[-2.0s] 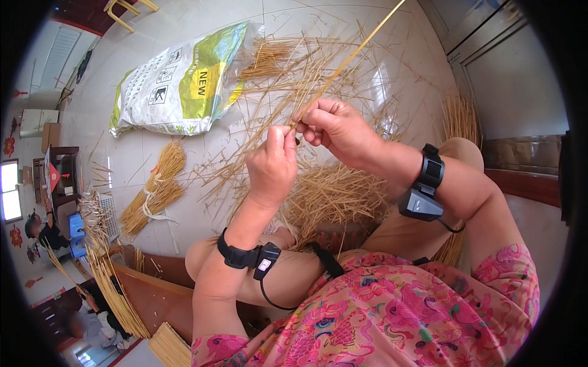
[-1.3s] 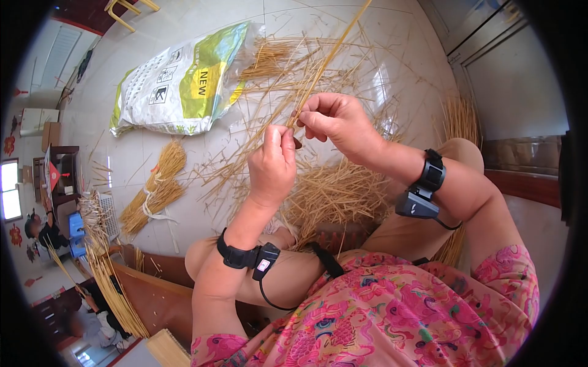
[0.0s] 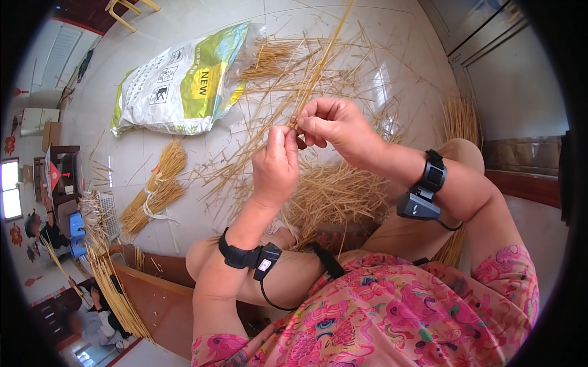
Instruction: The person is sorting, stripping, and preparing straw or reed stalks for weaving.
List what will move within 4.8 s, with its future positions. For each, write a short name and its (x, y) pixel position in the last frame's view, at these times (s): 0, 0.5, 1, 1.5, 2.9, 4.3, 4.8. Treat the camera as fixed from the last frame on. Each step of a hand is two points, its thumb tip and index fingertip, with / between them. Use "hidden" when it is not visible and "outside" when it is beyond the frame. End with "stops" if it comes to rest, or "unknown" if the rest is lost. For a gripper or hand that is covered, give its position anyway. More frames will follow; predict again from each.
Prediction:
long golden straw stalk: (320, 68) (330, 68) (325, 67) (311, 64) (306, 67) hidden hidden
left hand: (292, 133)/(291, 133) (296, 134)/(292, 134) (295, 133)/(292, 134) (295, 134)/(295, 135) (292, 131)/(296, 138) (270, 120)/(250, 96) (267, 130)/(253, 110)
right hand: (303, 123)/(303, 126) (306, 120)/(306, 125) (304, 118)/(306, 124) (305, 119)/(304, 122) (301, 121)/(306, 121) (553, 108)/(549, 107) (455, 275)/(455, 275)

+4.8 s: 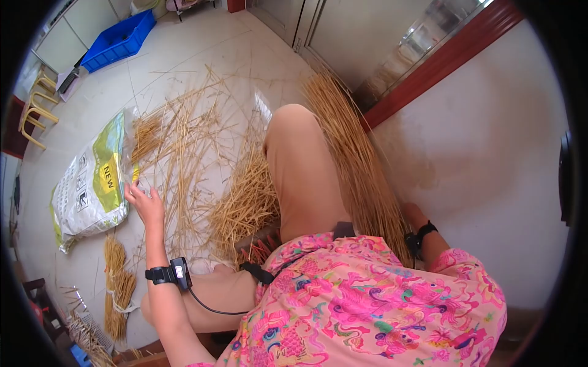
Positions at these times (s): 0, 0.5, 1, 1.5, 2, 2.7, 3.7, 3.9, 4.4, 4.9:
long straw stalk with leaf sheaths: hidden hidden hidden hidden hidden (163, 197) (136, 197) (107, 214) (111, 134) (143, 112)
left hand: (150, 189)/(134, 179) (159, 214)/(150, 205) (179, 229)/(179, 228) (167, 234)/(162, 230) (164, 222)/(160, 220) (161, 226)/(158, 225) (113, 253)/(110, 250) (98, 259)/(96, 255) (138, 183)/(144, 175) (147, 175)/(154, 166)
right hand: (403, 212)/(403, 212) (401, 210)/(402, 208) (229, 123)/(222, 119) (183, 182)/(183, 176) (192, 186)/(190, 178) (190, 183)/(190, 174) (194, 169)/(196, 159) (195, 167)/(197, 158) (141, 167)/(140, 168) (145, 170)/(147, 176)

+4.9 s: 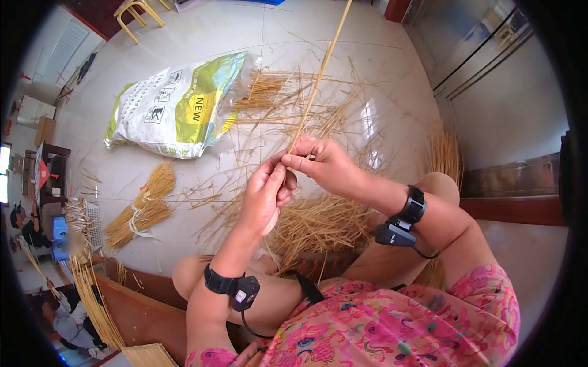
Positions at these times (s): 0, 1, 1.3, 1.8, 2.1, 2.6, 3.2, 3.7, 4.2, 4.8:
long straw stalk with leaf sheaths: (315, 89) (293, 90) (293, 95) (278, 99) (279, 105) (287, 108) (290, 109) (280, 110) (285, 113) (274, 114)
left hand: (281, 163)/(291, 155) (293, 176)/(300, 183) (295, 178)/(302, 187) (285, 171)/(294, 181) stops
right hand: (285, 159)/(281, 166) (295, 113)/(294, 120) (299, 111)/(297, 122) (289, 133)/(291, 142) (288, 152)/(289, 155) (287, 152)/(291, 157) (289, 146)/(292, 151) (285, 150)/(287, 154) (286, 154)/(289, 159) (284, 150)/(285, 157)

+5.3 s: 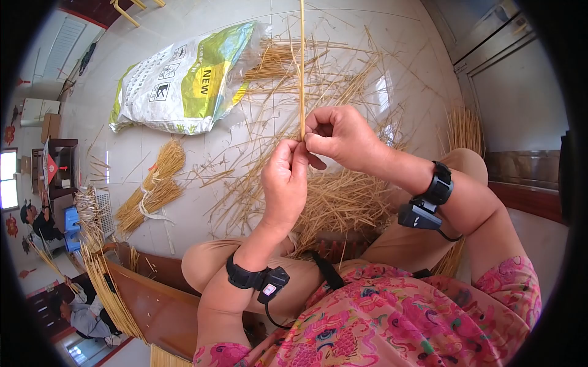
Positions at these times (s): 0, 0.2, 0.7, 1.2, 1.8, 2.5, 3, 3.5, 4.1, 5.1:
long straw stalk with leaf sheaths: (302, 78) (297, 79) (292, 78) (299, 76) (310, 79) (315, 79) (308, 79) (299, 89) (334, 101) (516, 61)
left hand: (305, 143)/(310, 151) (304, 143)/(313, 151) (306, 143)/(318, 146) (304, 149)/(306, 142) (301, 145)/(313, 147) (301, 147)/(319, 157) (298, 143)/(318, 154) (294, 145)/(316, 158) (317, 156)/(330, 172) (111, 180)/(115, 181)
right hand: (309, 141)/(312, 142) (307, 138)/(308, 141) (306, 128)/(309, 138) (306, 135)/(309, 138) (305, 136)/(313, 142) (305, 140)/(314, 144) (304, 138)/(313, 144) (305, 138)/(312, 143) (336, 62)/(337, 69) (514, 58)/(514, 57)

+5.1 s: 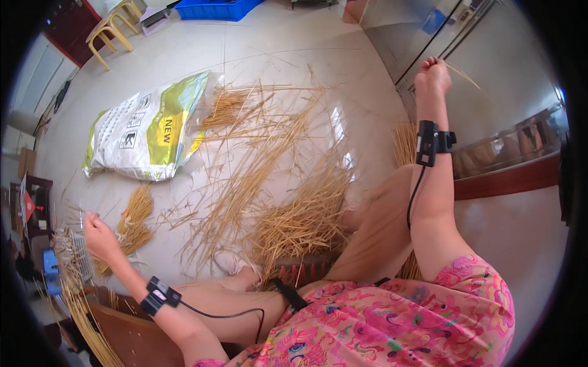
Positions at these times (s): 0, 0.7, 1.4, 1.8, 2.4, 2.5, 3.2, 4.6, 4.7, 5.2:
long straw stalk with leaf sheaths: (439, 61) (258, 150) (253, 87) (268, 78) (261, 102) (259, 105) (254, 110) (261, 96) stops
left hand: (91, 215)/(94, 216) (187, 172)/(201, 179) (235, 171)/(231, 163) (212, 164)/(211, 156) (224, 168)/(221, 164) (224, 168)/(223, 164) (228, 168)/(226, 164) (226, 173)/(224, 172) stops
right hand: (437, 59)/(437, 58) (267, 164)/(263, 150) (232, 150)/(234, 158) (248, 102)/(240, 104) (228, 159)/(228, 162) (230, 158)/(230, 163) (233, 156)/(233, 159) (257, 103)/(253, 106) stops

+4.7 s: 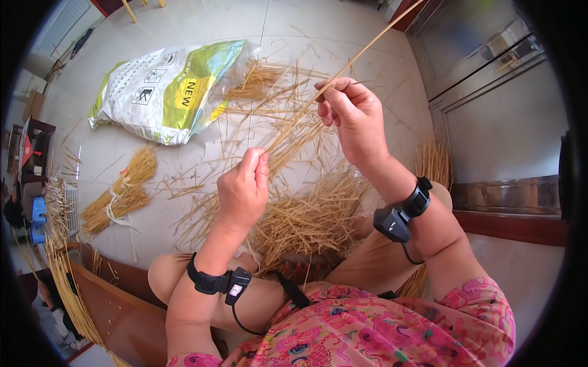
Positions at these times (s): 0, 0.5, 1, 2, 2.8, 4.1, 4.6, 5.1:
long straw stalk with leaf sheaths: (331, 83) (335, 80) (342, 103) (323, 82) (332, 90) (320, 88) (332, 94) (294, 84)
left hand: (264, 159)/(262, 157) (266, 161)/(265, 159) (272, 162)/(272, 163) (266, 157)/(268, 161) (271, 159)/(272, 162) (270, 156)/(271, 156) (278, 160)/(278, 157) (258, 147)/(269, 157)
right hand: (327, 90)/(322, 93) (327, 91)/(324, 96) (302, 120)/(299, 127) (300, 119)/(298, 123) (303, 116)/(298, 124) (284, 141)/(284, 145) (284, 144)/(282, 147) (277, 155)/(277, 149)

